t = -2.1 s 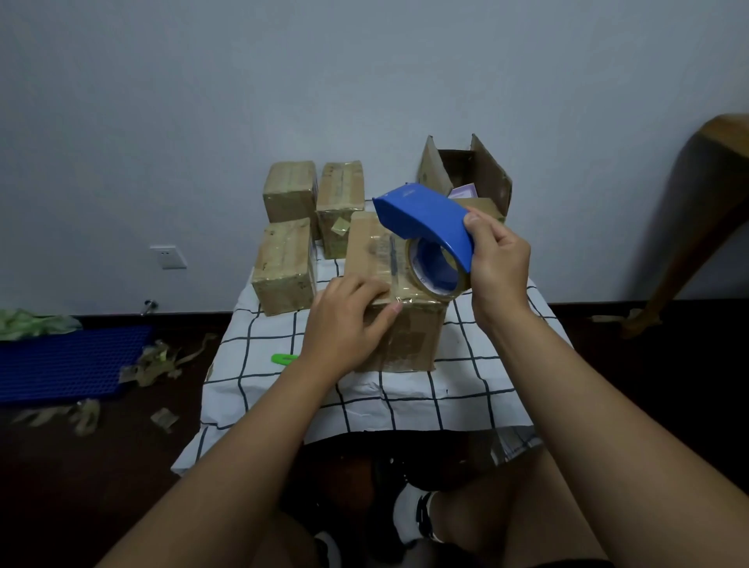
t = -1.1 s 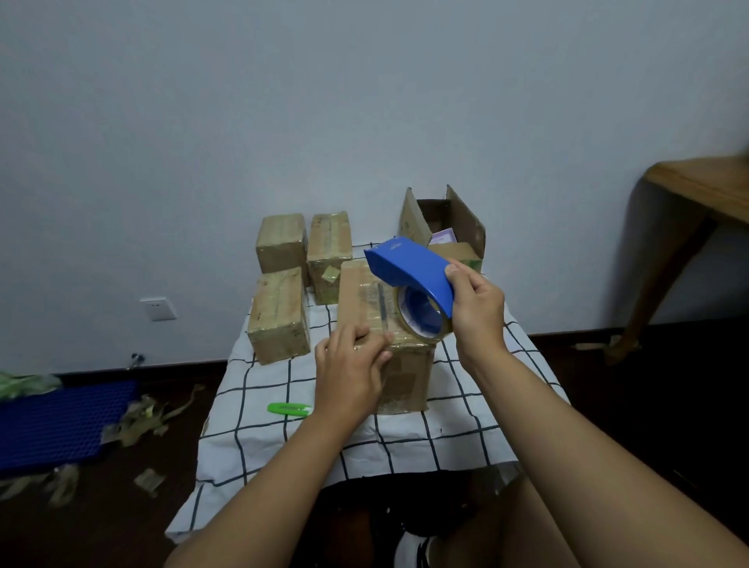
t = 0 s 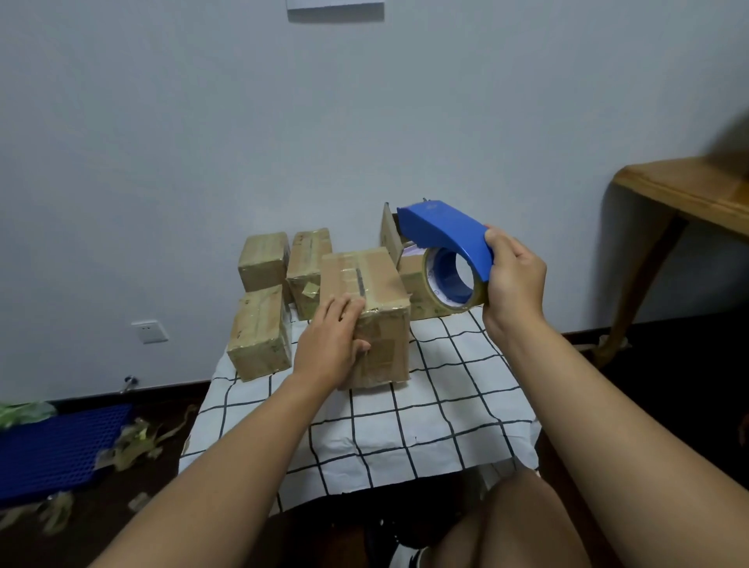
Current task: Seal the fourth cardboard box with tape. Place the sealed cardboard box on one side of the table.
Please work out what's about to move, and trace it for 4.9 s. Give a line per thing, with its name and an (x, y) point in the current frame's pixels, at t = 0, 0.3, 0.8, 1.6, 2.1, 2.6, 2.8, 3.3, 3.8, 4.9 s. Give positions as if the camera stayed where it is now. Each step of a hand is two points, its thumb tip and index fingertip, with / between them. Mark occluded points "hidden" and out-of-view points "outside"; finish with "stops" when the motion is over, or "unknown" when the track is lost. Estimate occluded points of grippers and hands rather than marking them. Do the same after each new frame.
blue tape dispenser: (447, 249) (443, 247) (408, 219) (417, 215) (463, 235) (475, 234) (473, 229) (422, 247) (428, 261) (437, 270)
taped brown cardboard box: (366, 314) (369, 298) (361, 266) (360, 249) stops
long cardboard box with green print: (413, 265) (413, 265) (413, 265) (413, 265) (421, 252) (428, 259) (430, 276) (375, 369) (360, 380) (370, 362)
left hand: (364, 343)/(357, 301) (369, 325)/(361, 287) (363, 283)/(358, 251) (370, 267)/(361, 238) (403, 264)/(410, 245) (396, 268)/(402, 253) (393, 286)/(392, 280) (314, 371)/(321, 345) (370, 380)/(316, 328) (337, 370)/(330, 332)
right hand: (485, 238)/(476, 230) (476, 238)/(467, 232) (436, 213)/(429, 208) (443, 209)/(439, 205) (493, 230)/(487, 225) (509, 228)/(505, 221) (509, 221)/(503, 214) (465, 234)/(456, 227) (468, 248)/(459, 241) (472, 262)/(465, 254)

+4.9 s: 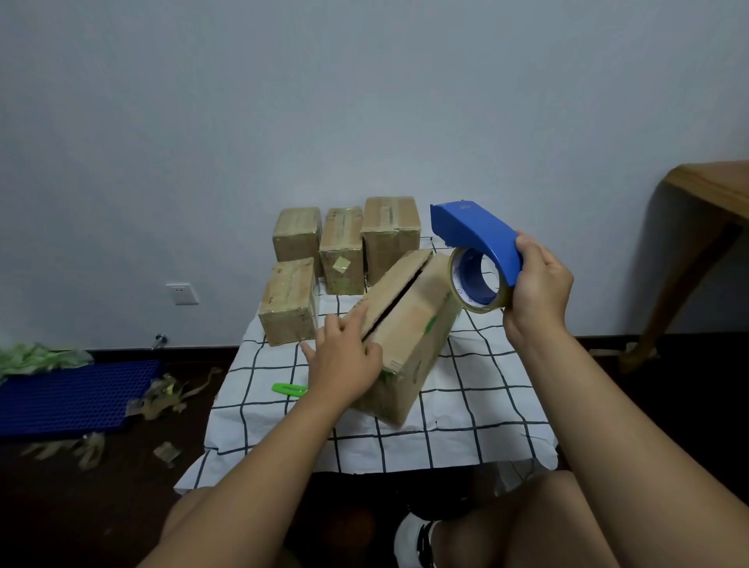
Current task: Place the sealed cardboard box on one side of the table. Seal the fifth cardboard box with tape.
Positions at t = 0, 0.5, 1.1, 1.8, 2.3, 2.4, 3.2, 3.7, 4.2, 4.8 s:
blue tape dispenser: (477, 249) (478, 259) (462, 251) (398, 265) (395, 275) (395, 275) (383, 284) (415, 285) (405, 291) (390, 290)
long cardboard box with green print: (405, 331) (406, 332) (419, 344) (429, 343) (430, 341) (421, 343) stops
left hand: (368, 339)/(364, 303) (418, 344)/(385, 305) (361, 359)/(383, 301) (368, 350)/(376, 305) (364, 308)/(380, 304) (343, 280)/(366, 294) (329, 291)/(339, 289) (334, 295)/(343, 300) (321, 300)/(322, 306) (315, 313)/(317, 317)
right hand: (516, 244)/(509, 235) (514, 253)/(509, 246) (499, 244)/(492, 236) (425, 255)/(415, 252) (422, 263)/(416, 267) (421, 263)/(416, 268) (406, 268)/(394, 267) (433, 262)/(422, 267) (416, 262)/(408, 272) (395, 257)/(392, 274)

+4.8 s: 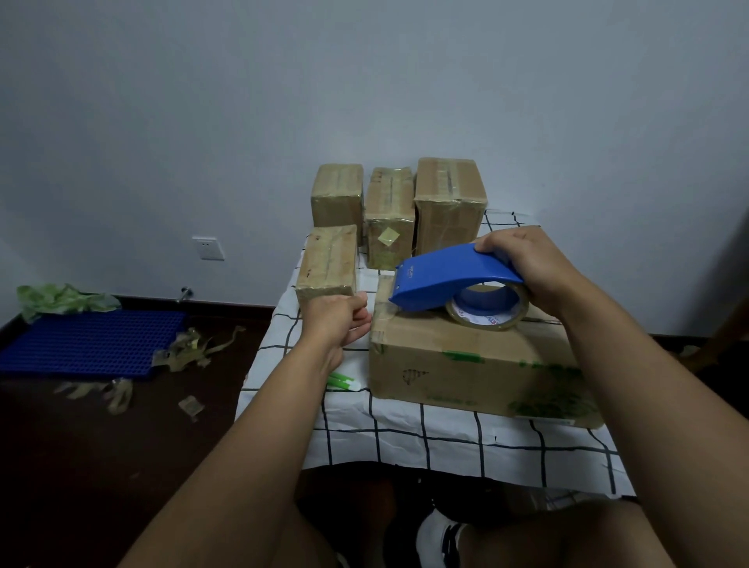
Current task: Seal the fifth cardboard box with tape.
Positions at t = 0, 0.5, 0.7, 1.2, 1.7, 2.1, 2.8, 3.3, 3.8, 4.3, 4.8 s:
blue tape dispenser: (465, 282) (464, 284) (464, 285) (463, 285) (459, 284) (474, 287) (505, 291) (506, 293) (504, 292) (554, 297) (554, 303)
long cardboard box with green print: (486, 349) (486, 349) (482, 349) (486, 352) (491, 352) (494, 353) (499, 354) (502, 355) (503, 354) (515, 356) (518, 358)
left hand: (364, 296)/(365, 302) (369, 304)/(376, 319) (376, 309)/(381, 319) (368, 298)/(381, 297) (428, 323)/(400, 292) (423, 327)/(399, 292) (428, 322)/(413, 290) (444, 327)/(421, 291) (488, 367)/(432, 297) (486, 363)/(429, 296) (516, 370)/(464, 290)
right hand: (476, 241)/(471, 263) (479, 248)/(467, 261) (481, 247)/(465, 259) (481, 247)/(473, 263) (477, 247)/(477, 268) (487, 249)/(477, 267) (517, 251)/(508, 269) (520, 252)/(514, 271) (518, 253)/(516, 272) (575, 257)/(560, 275) (578, 259)/(563, 282)

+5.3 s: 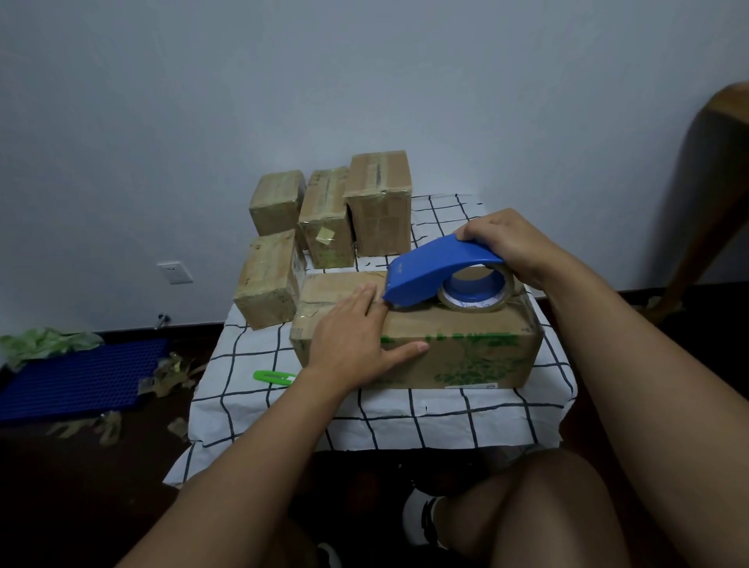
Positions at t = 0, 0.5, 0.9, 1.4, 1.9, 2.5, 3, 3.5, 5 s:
blue tape dispenser: (448, 272) (449, 271) (488, 269) (487, 271) (507, 269) (519, 271) (524, 270) (526, 267) (565, 272)
left hand: (426, 340)/(389, 282) (437, 342)/(396, 283) (438, 344)/(404, 282) (462, 342)/(418, 277) (457, 334)/(416, 284) (495, 340)/(436, 280) (493, 336)/(437, 278) (491, 336)/(443, 281) (539, 332)/(489, 286)
right hand: (458, 231)/(457, 251) (460, 232)/(461, 251) (496, 229)/(490, 248) (497, 231)/(497, 254) (519, 229)/(514, 250) (532, 233)/(522, 249) (540, 240)/(519, 231) (536, 265)/(526, 237) (576, 267)/(569, 237)

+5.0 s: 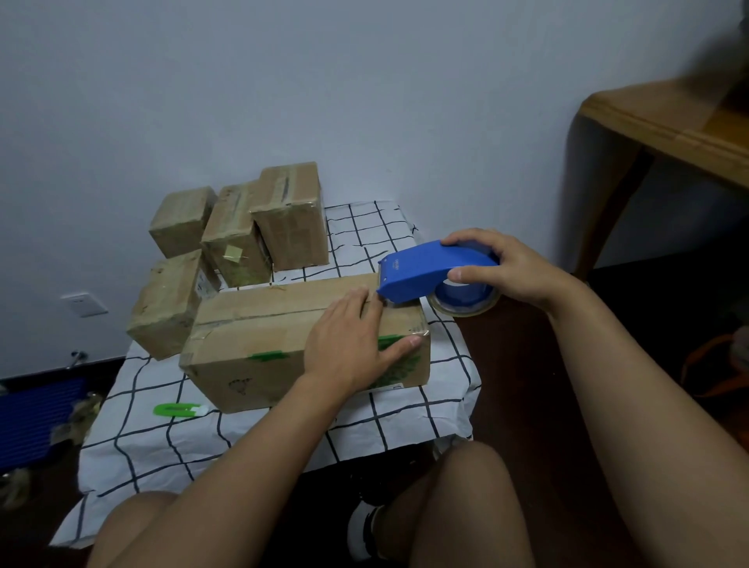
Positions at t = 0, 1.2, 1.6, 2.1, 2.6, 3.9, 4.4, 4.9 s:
blue tape dispenser: (439, 274) (476, 281) (476, 285) (483, 287) (505, 290) (490, 290) (475, 311) (492, 268)
long cardboard box with green print: (308, 341) (312, 336) (311, 337) (313, 337) (319, 335) (332, 335) (330, 333) (323, 331)
left hand: (418, 334)/(380, 293) (417, 331)/(400, 288) (434, 334)/(409, 286) (436, 331)/(414, 281) (435, 333)/(424, 285) (439, 335)/(434, 297) (439, 333)/(432, 302) (441, 341)/(418, 318)
right hand: (447, 269)/(440, 242) (481, 282)/(480, 253) (482, 285)/(483, 253) (494, 291)/(490, 255) (513, 297)/(511, 259) (489, 295)/(474, 259) (474, 323)/(465, 279) (485, 276)/(515, 244)

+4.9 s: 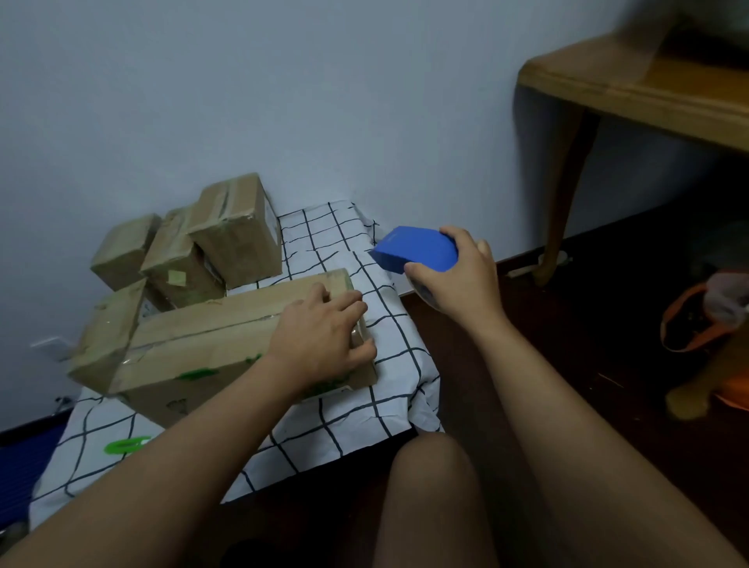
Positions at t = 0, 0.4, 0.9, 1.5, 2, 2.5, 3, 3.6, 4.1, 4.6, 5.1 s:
blue tape dispenser: (419, 255) (387, 243) (378, 267) (285, 263) (204, 286) (108, 314) (74, 320) (177, 267) (192, 266) (189, 280) (194, 302)
long cardboard box with green print: (246, 347) (240, 351) (232, 353) (235, 355) (232, 356) (222, 360) (207, 362) (220, 357) (208, 356) (221, 348) (215, 347)
left hand: (371, 338)/(352, 317) (372, 336)/(355, 316) (347, 353)/(321, 286) (236, 353)/(218, 314) (187, 378)/(164, 344) (145, 394)/(136, 365) (136, 396)/(119, 374) (149, 394)/(134, 372) (206, 411)/(200, 355) (231, 385)/(218, 346) (224, 389)/(221, 348)
right hand: (410, 264)/(440, 227) (385, 244)/(413, 225) (380, 265)/(409, 255) (282, 263)/(295, 228) (198, 287)/(212, 251) (99, 316)/(121, 279) (70, 320)/(78, 289) (171, 269)/(195, 240) (189, 269)/(220, 235) (182, 283)/(219, 243) (191, 307)/(219, 261)

